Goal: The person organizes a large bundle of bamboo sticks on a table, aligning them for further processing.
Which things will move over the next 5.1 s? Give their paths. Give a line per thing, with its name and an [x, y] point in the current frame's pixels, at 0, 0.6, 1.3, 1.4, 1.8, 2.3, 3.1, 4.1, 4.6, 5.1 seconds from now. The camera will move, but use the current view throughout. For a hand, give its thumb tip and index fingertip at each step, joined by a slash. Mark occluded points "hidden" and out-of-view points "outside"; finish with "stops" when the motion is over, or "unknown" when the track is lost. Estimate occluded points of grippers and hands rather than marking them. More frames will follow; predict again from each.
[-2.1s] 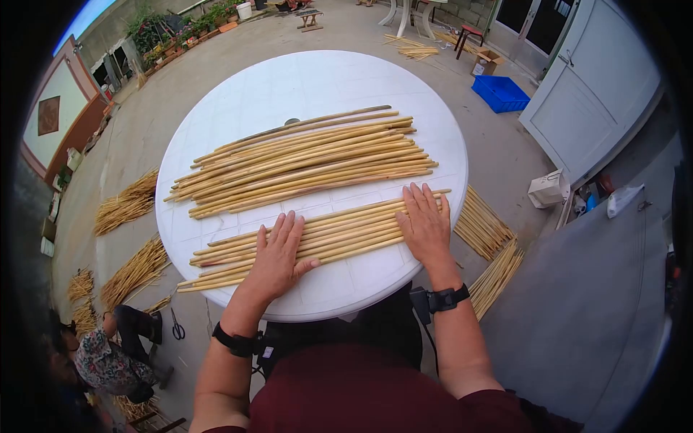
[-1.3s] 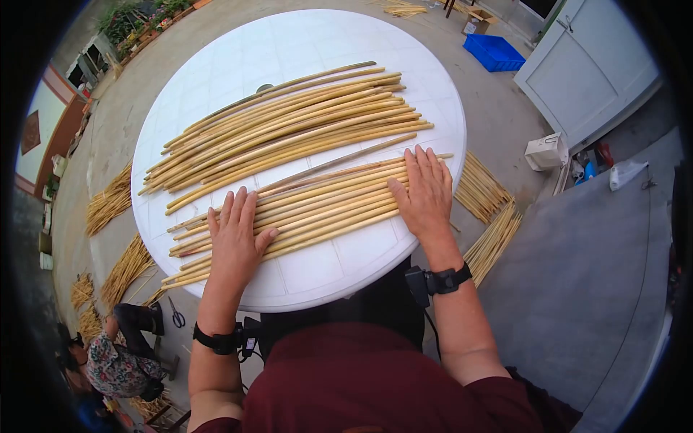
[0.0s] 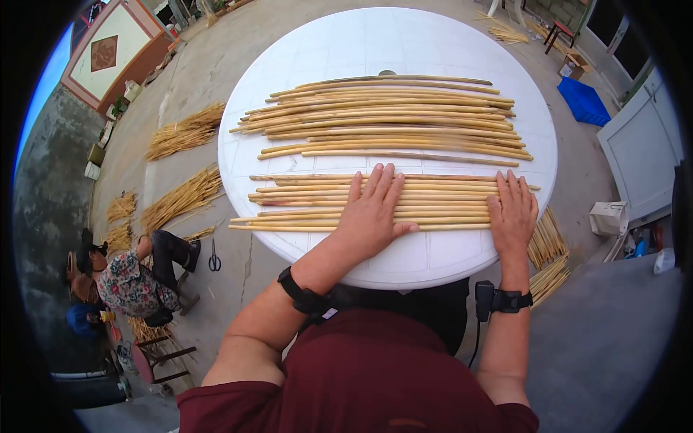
bundle of bamboo sticks: [406, 201] [401, 199] [426, 193] [426, 192] [424, 192] [432, 196] [441, 195] [403, 190] [406, 177] [401, 162]
left hand: [413, 224]/[397, 173] [388, 196]/[363, 156] [393, 179]/[376, 147] [390, 188]/[375, 151] [385, 200]/[372, 157] unknown
right hand: [492, 198]/[502, 175] [490, 198]/[502, 175] [490, 198]/[508, 175] [489, 197]/[508, 174] [491, 197]/[507, 175] [552, 186]/[553, 165] [507, 190]/[499, 176] [424, 209]/[442, 172] [425, 207]/[443, 171] unknown

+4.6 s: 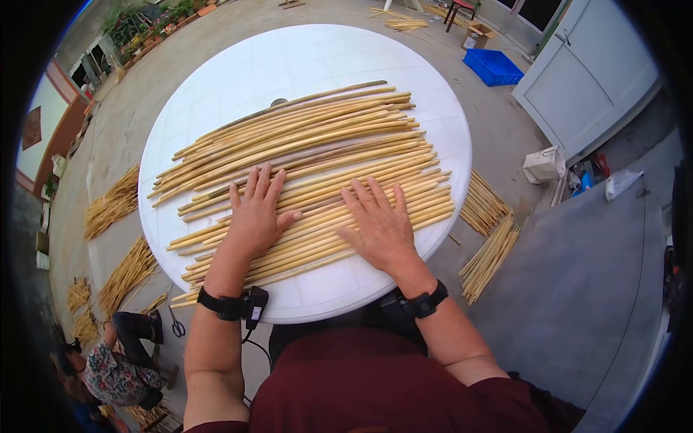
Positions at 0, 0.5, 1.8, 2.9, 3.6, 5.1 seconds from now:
bundle of bamboo sticks: [314, 206] [306, 191] [308, 203] [301, 204] [321, 214] [371, 217]
left hand: [299, 214]/[280, 173] [289, 156]/[271, 126] [290, 184]/[274, 165] [282, 160]/[264, 143] [299, 232]/[296, 163] [347, 274]/[356, 188]

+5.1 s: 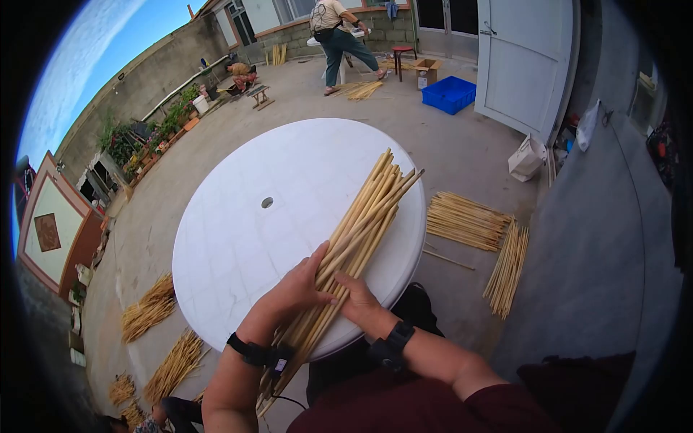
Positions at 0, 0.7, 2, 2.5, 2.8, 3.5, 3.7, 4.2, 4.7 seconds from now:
bundle of bamboo sticks: [341, 260] [346, 255] [335, 242] [321, 259] [312, 263] [321, 257] [326, 255] [324, 243] [330, 246]
left hand: [333, 303]/[323, 243] [333, 304]/[320, 247] [297, 255]/[295, 243] [291, 282]/[275, 252] [303, 330]/[285, 269] [287, 300]/[310, 278] [301, 298]/[325, 277] [333, 274]/[350, 250] [345, 291]/[330, 258]
right hand: [334, 273]/[326, 260] [333, 269]/[326, 260] [329, 263]/[323, 264] [322, 266]/[320, 293] [325, 275]/[323, 293] [346, 293]/[345, 294] [395, 264]/[391, 260] [395, 240]/[394, 225] [395, 243]/[389, 241]

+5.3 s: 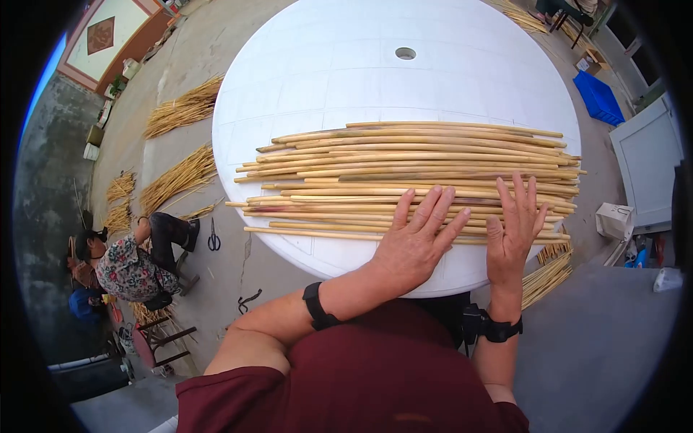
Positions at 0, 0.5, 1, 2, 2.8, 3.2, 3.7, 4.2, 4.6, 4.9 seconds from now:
bundle of bamboo sticks: [406, 179] [384, 183] [384, 181] [446, 163] [445, 165] [465, 169] [469, 173] [449, 182] [434, 183] [436, 175]
left hand: [444, 243]/[465, 212] [439, 250]/[437, 199] [427, 259]/[436, 200] [428, 194]/[434, 162] [424, 178]/[426, 132] [416, 201]/[436, 151] [443, 222]/[475, 189] [425, 250]/[456, 243] [414, 203]/[409, 158] [412, 218]/[414, 176]
right hand: [489, 213]/[499, 182] [477, 213]/[487, 180] [470, 217]/[493, 180] [481, 240]/[480, 245] [476, 233]/[476, 235] [479, 234]/[476, 233] [479, 235]/[478, 235] [483, 226]/[494, 203] [471, 220]/[493, 187] [469, 220]/[499, 185]

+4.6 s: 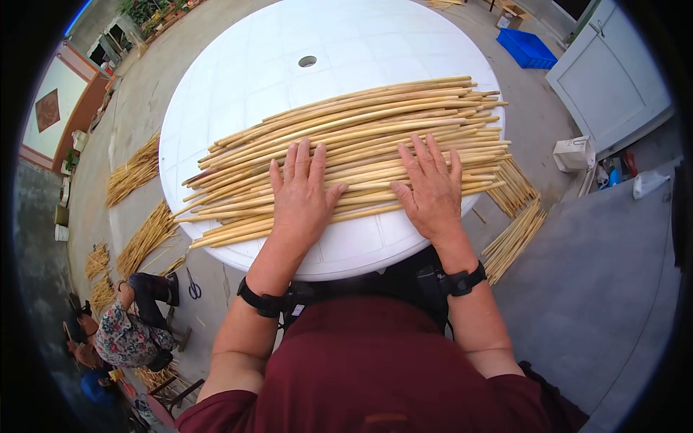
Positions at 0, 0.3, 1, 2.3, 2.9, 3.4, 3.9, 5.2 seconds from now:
bundle of bamboo sticks: [346, 160] [345, 152] [349, 151] [343, 160] [349, 160] [350, 157] [377, 158] [396, 142]
left hand: [336, 184]/[318, 146] [337, 198]/[324, 159] [344, 176]/[321, 150] [334, 151]/[315, 121] [333, 161]/[308, 128] [351, 112]/[335, 93] [332, 143]/[319, 115] [341, 228]/[304, 174]
right hand: [393, 182]/[404, 145] [391, 182]/[409, 142] [391, 184]/[409, 142] [391, 182]/[406, 142] [390, 181]/[407, 141] [388, 179]/[408, 139] [391, 179]/[409, 142] [488, 143]/[493, 123]

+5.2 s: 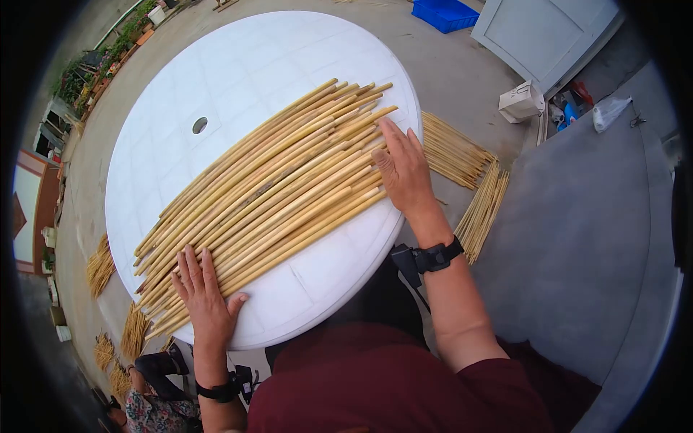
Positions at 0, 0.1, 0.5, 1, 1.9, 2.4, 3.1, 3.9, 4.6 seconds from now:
bundle of bamboo sticks: [265, 195] [267, 195] [265, 195] [261, 198] [256, 198] [259, 214] [246, 225] stops
left hand: [251, 294]/[203, 252] [254, 292]/[206, 247] [272, 290]/[229, 242] [224, 252]/[182, 223] [233, 252]/[196, 214] [273, 297]/[252, 269] [286, 298]/[265, 267] unknown
right hand: [372, 152]/[383, 119] [386, 149]/[387, 123] [378, 106]/[380, 93] [398, 75]/[388, 70] [390, 69]/[373, 67] [396, 195]/[401, 155] [342, 230]/[354, 180] [378, 219]/[400, 175] [357, 229]/[361, 198]

